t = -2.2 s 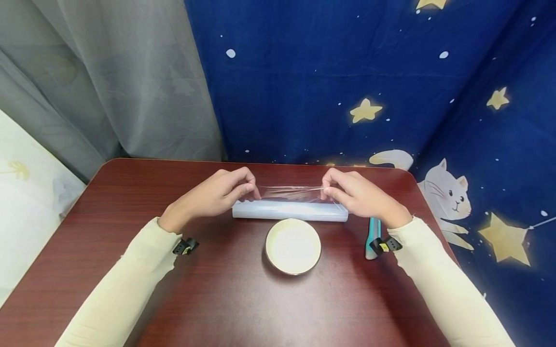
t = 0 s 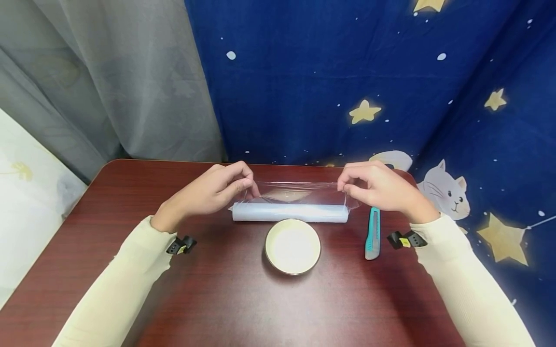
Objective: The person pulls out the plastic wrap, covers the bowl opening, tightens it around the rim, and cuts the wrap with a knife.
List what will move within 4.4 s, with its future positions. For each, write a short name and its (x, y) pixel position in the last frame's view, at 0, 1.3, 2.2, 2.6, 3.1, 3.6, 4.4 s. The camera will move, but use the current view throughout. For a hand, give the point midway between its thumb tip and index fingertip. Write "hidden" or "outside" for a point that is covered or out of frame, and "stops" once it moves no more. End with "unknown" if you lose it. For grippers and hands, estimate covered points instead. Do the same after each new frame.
left hand: (246, 186) (240, 202) (242, 235) (244, 258) (246, 273) stops
right hand: (336, 190) (340, 206) (344, 237) (344, 262) (342, 277) (334, 283) (326, 278)

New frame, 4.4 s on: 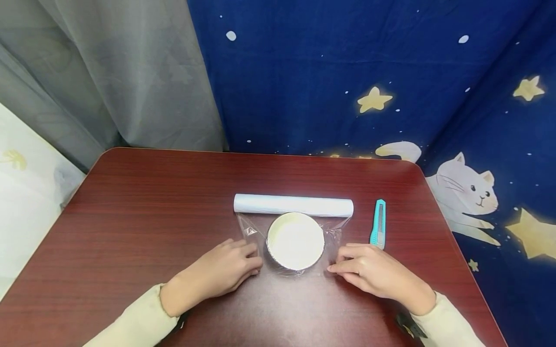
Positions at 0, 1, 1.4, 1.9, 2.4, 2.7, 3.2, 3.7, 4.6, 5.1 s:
left hand: (251, 271) (277, 238) (274, 247) (271, 245) (284, 240) stops
right hand: (329, 274) (312, 242) (307, 245) (310, 244) (300, 241) (303, 243) (300, 246) (304, 245) (302, 231) (306, 222)

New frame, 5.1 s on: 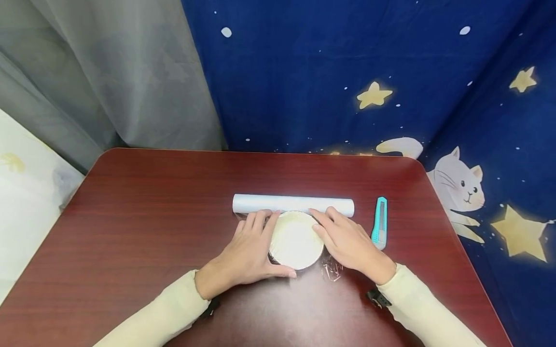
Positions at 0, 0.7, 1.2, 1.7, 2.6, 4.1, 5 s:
left hand: (283, 243) (274, 246) (285, 251) (280, 242) (270, 235) (284, 239) (286, 239)
right hand: (306, 221) (311, 222) (294, 249) (305, 240) (316, 232) (296, 238) (310, 205)

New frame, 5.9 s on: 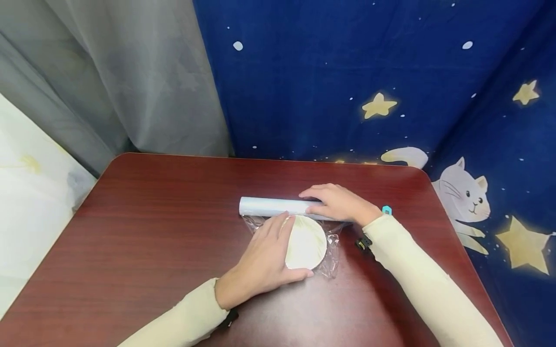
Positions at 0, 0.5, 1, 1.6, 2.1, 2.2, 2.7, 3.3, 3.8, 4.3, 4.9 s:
roll of clear plastic wrap: (298, 208) (299, 208) (304, 207) (314, 207) (322, 209) (323, 209) (327, 212) (329, 214) (334, 217) (334, 220) (335, 222)
cream round bowl: (300, 243) (299, 243) (297, 243) (296, 240) (295, 237) (294, 236) (291, 230) (292, 229) (290, 225) (287, 217) (287, 216)
left hand: (297, 243) (295, 243) (294, 245) (290, 239) (287, 236) (286, 234) (280, 226) (300, 231) (294, 229) (287, 220) (284, 218)
right hand: (299, 204) (297, 206) (301, 205) (311, 201) (319, 201) (319, 201) (322, 202) (324, 204) (328, 205) stops

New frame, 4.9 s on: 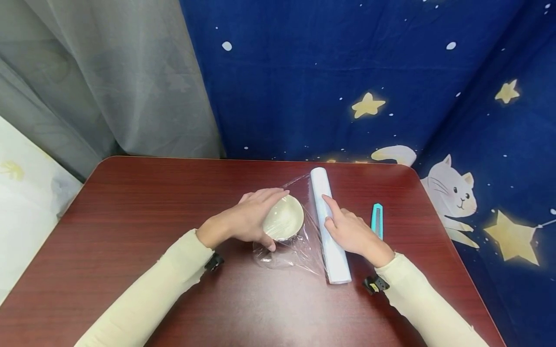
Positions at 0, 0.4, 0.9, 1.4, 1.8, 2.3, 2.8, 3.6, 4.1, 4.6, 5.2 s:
teal utility knife: (377, 224) (377, 224) (377, 224) (377, 224) (381, 232) (374, 223) (371, 220) (397, 218) (401, 207) (423, 194) (400, 193)
left hand: (277, 220) (276, 221) (274, 222) (270, 212) (256, 202) (257, 202) (268, 183) (286, 180) (293, 184) (295, 180) (290, 179)
right hand: (320, 207) (323, 207) (347, 207) (373, 243) (373, 245) (368, 229) (363, 222) (368, 220) (371, 221) (376, 216) (363, 215)

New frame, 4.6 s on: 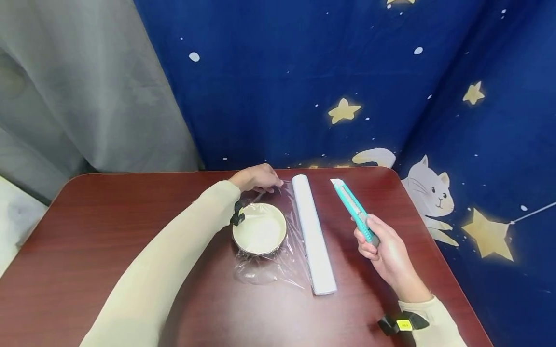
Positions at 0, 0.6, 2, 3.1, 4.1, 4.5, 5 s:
teal utility knife: (356, 211) (340, 211) (316, 221) (311, 208) (300, 200) (295, 197) (289, 196)
right hand: (355, 220) (343, 221) (319, 230) (314, 206) (301, 194) stops

